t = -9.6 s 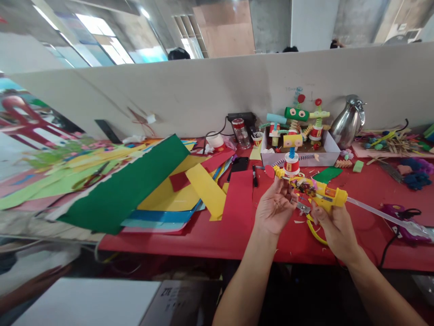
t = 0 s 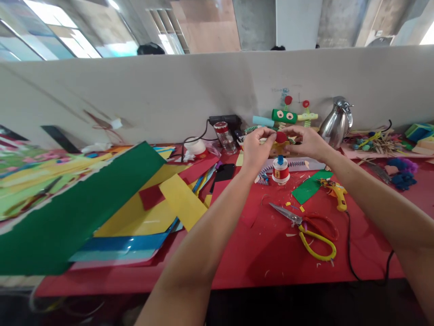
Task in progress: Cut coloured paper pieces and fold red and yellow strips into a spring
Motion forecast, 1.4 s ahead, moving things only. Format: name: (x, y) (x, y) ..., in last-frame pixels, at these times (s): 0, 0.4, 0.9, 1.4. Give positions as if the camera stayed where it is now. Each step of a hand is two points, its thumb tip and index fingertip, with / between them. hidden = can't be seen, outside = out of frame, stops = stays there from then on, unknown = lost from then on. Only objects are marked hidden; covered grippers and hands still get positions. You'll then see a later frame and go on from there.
right hand: (283, 149)/(276, 136) (284, 147)/(276, 138) (283, 147)/(274, 139) (302, 129)/(301, 133)

